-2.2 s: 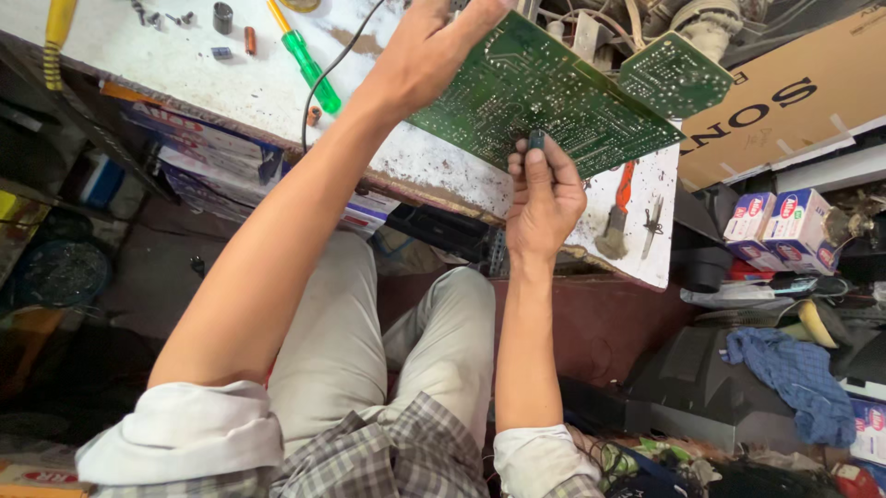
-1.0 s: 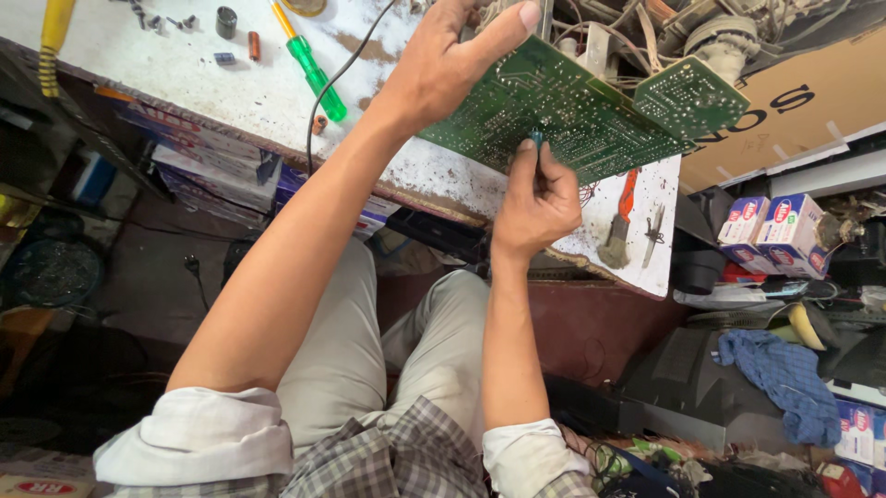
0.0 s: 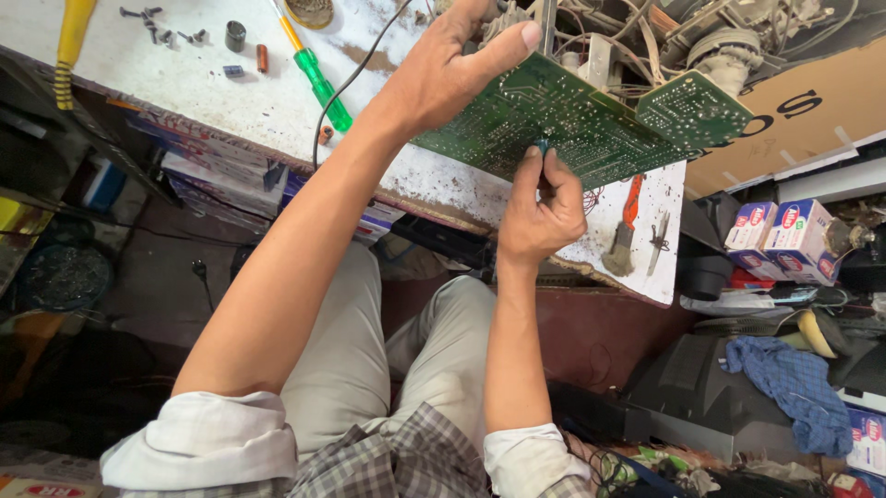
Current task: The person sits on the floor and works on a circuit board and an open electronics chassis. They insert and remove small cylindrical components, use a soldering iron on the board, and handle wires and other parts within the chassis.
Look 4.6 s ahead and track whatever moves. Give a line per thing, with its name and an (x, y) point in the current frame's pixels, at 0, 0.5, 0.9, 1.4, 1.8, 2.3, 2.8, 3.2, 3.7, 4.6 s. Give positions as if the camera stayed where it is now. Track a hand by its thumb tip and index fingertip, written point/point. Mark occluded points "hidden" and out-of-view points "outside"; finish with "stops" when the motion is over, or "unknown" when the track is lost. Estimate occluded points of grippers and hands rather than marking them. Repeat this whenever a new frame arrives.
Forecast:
small blue cylindrical component: (543, 145) (540, 143) (539, 143) (550, 155) (552, 183) (528, 201) (519, 213) (516, 219) (522, 231) (528, 226)
left hand: (527, 38)/(524, 6) (527, 38)/(521, 0) (526, 39)/(522, 6) (535, 49)/(522, 14) (471, 140)/(470, 108) (510, 193)/(520, 187) (507, 207)/(510, 203) (506, 208)/(510, 203) (515, 218)/(519, 220) (509, 223)/(521, 214)
right hand: (536, 153)/(541, 155) (531, 149)/(534, 155) (530, 146)/(536, 157) (544, 161)/(551, 162) (558, 196)/(557, 182) (537, 213)/(537, 197) (531, 219)/(525, 211) (530, 224)/(523, 216) (539, 230)/(531, 228) (544, 229)/(536, 223)

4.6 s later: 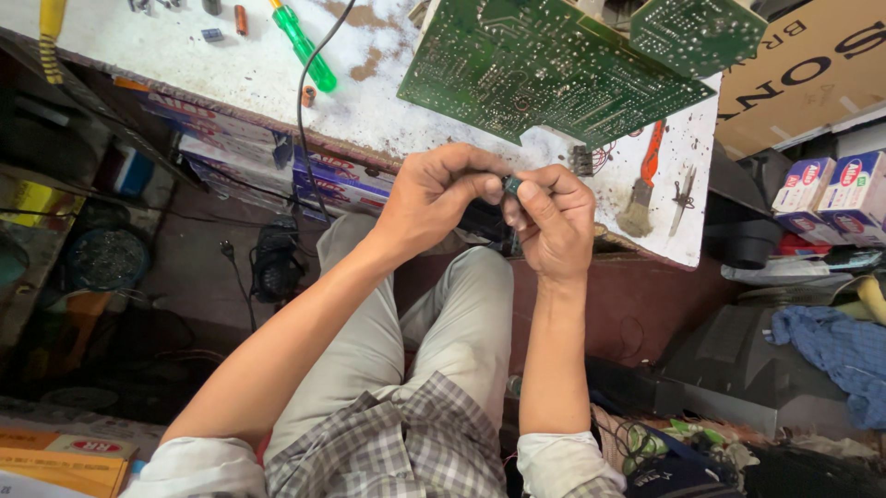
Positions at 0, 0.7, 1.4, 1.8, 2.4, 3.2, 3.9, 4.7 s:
small blue cylindrical component: (511, 184) (530, 121) (530, 98) (532, 99) (529, 97) (534, 95) (535, 92) (539, 99)
left hand: (490, 181)/(502, 171) (449, 88)/(440, 62) outside outside outside outside outside outside
right hand: (528, 186)/(520, 181) (529, 135)/(536, 128) (524, 107)/(533, 109) (522, 105)/(529, 112) (520, 100)/(527, 107) (524, 97)/(527, 110) (526, 95)/(531, 106) (531, 113)/(538, 112)

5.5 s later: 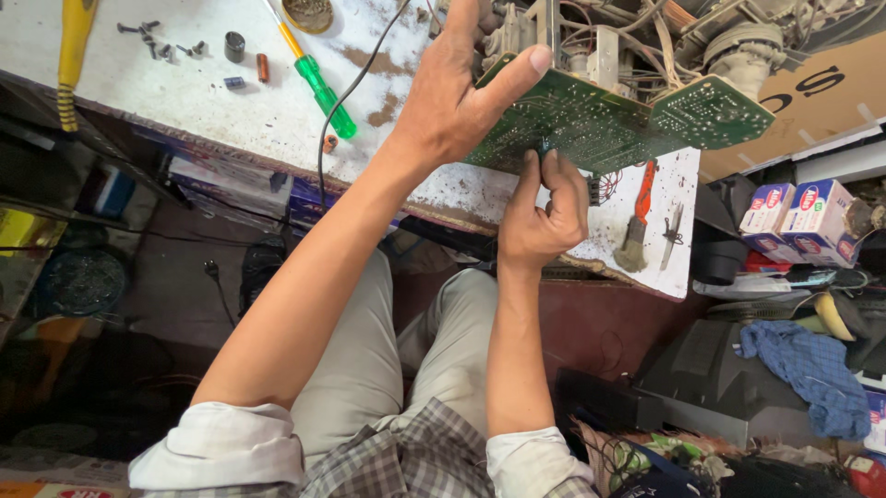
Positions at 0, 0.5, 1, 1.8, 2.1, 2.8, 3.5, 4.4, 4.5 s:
large green circuit board: (565, 122) (582, 129) (551, 165) (551, 165) (551, 165) hidden hidden hidden hidden
small blue cylindrical component: (544, 147) (547, 157) (463, 276) (348, 336) (342, 353) (369, 349) (359, 357) (399, 344) (402, 347)
wooden tool drawer: hidden hidden hidden (411, 226) (395, 222) (378, 329) stops
dark metal pliers: hidden hidden hidden hidden hidden hidden (391, 240) (444, 354) (440, 345)
left hand: (536, 59)/outside (522, 85)/(512, 75) (436, 211)/(421, 194) (350, 345)/(352, 327) (351, 358)/(351, 340) (378, 355)/(378, 341) (363, 366)/(368, 338) (406, 352)/(405, 331) (409, 353)/(409, 331)
right hand: (534, 156)/(546, 157) (539, 165)/(547, 169) (472, 285)/(480, 280) (409, 219)/(415, 195) (387, 205)/(405, 183) (406, 297)/(399, 284) (383, 245)/(400, 246) (435, 364)/(425, 336) (429, 364)/(424, 339)

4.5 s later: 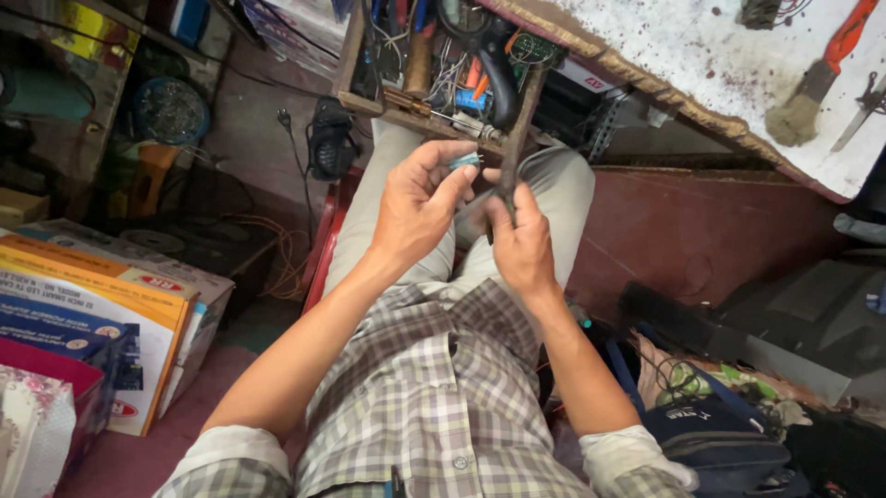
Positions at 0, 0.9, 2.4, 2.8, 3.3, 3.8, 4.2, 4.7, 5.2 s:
small blue cylindrical component: (464, 162) (463, 170) (451, 149) (455, 159) (452, 154) (453, 156) (453, 158) (432, 149) (441, 150)
dark metal pliers: (507, 183) (485, 186) (471, 166) (477, 172) (491, 159) (476, 168) (473, 172) (477, 154) (471, 167)
left hand: (472, 169)/(475, 146) (471, 177)/(474, 164) (443, 151)/(456, 143) (449, 162)/(459, 152) (437, 144)/(454, 155) (437, 143)/(456, 163) (439, 146)/(451, 171) (437, 153)/(448, 152) (427, 146)/(452, 151)
right hand: (491, 201)/(489, 173) (471, 193)/(480, 197) (464, 177)/(464, 155) (467, 175)/(477, 184) (474, 170)/(474, 155) (471, 182)/(474, 157) (465, 178)/(479, 188) (465, 171)/(465, 166) (463, 173)/(468, 157)

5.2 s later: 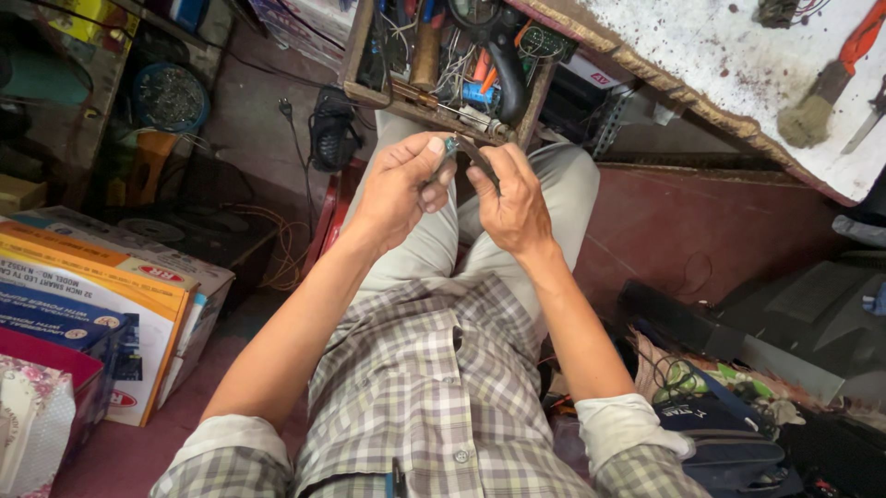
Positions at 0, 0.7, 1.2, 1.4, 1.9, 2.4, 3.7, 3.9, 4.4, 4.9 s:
small blue cylindrical component: (450, 144) (437, 139) (441, 119) (499, 88) (639, 53) outside outside outside outside outside
dark metal pliers: (480, 162) (501, 125) (542, 83) hidden hidden hidden hidden hidden hidden hidden
left hand: (436, 139)/(461, 145) (427, 139)/(447, 134) (434, 131)/(437, 108) (488, 104)/(493, 79) (617, 33)/(615, 28) outside outside outside outside outside
right hand: (472, 168)/(477, 152) (490, 136)/(494, 133) (461, 139)/(462, 120) (503, 109)/(514, 82) (628, 71)/(642, 42) (658, 23)/outside outside outside outside outside

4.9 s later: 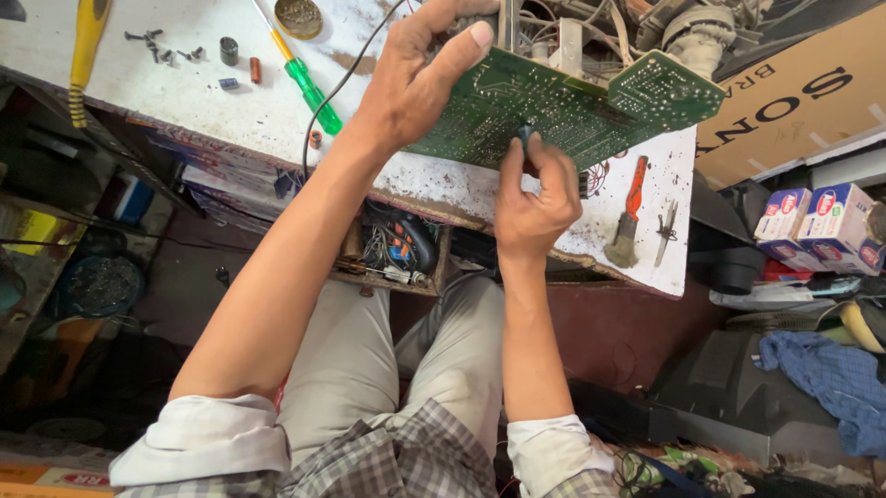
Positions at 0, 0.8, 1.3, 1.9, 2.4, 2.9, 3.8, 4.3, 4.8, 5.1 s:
large green circuit board: (537, 111) (539, 112) (537, 109) (535, 115) (541, 121) (543, 121) (543, 150) (506, 189) (493, 157) (489, 142)
small blue cylindrical component: (526, 134) (523, 140) (523, 137) (524, 137) (527, 142) (526, 147) (645, 262) (596, 233) (540, 194) (513, 174)
left hand: (480, 38)/(491, 10) (486, 42)/outside (484, 24)/(474, 11) (487, 33)/(479, 21) (518, 51)/(488, 11) (526, 58)/(499, 4) (494, 159)/(471, 56) (447, 259)/(473, 180) (455, 249)/(468, 195) (451, 233)/(469, 196)
right hand: (518, 144)/(530, 139) (512, 140)/(530, 136) (513, 136)/(523, 142) (514, 139)/(525, 146) (514, 137)/(530, 138) (517, 144)/(530, 148) (657, 275)/(645, 253) (607, 248)/(603, 226) (548, 206)/(553, 189) (519, 190)/(524, 168)

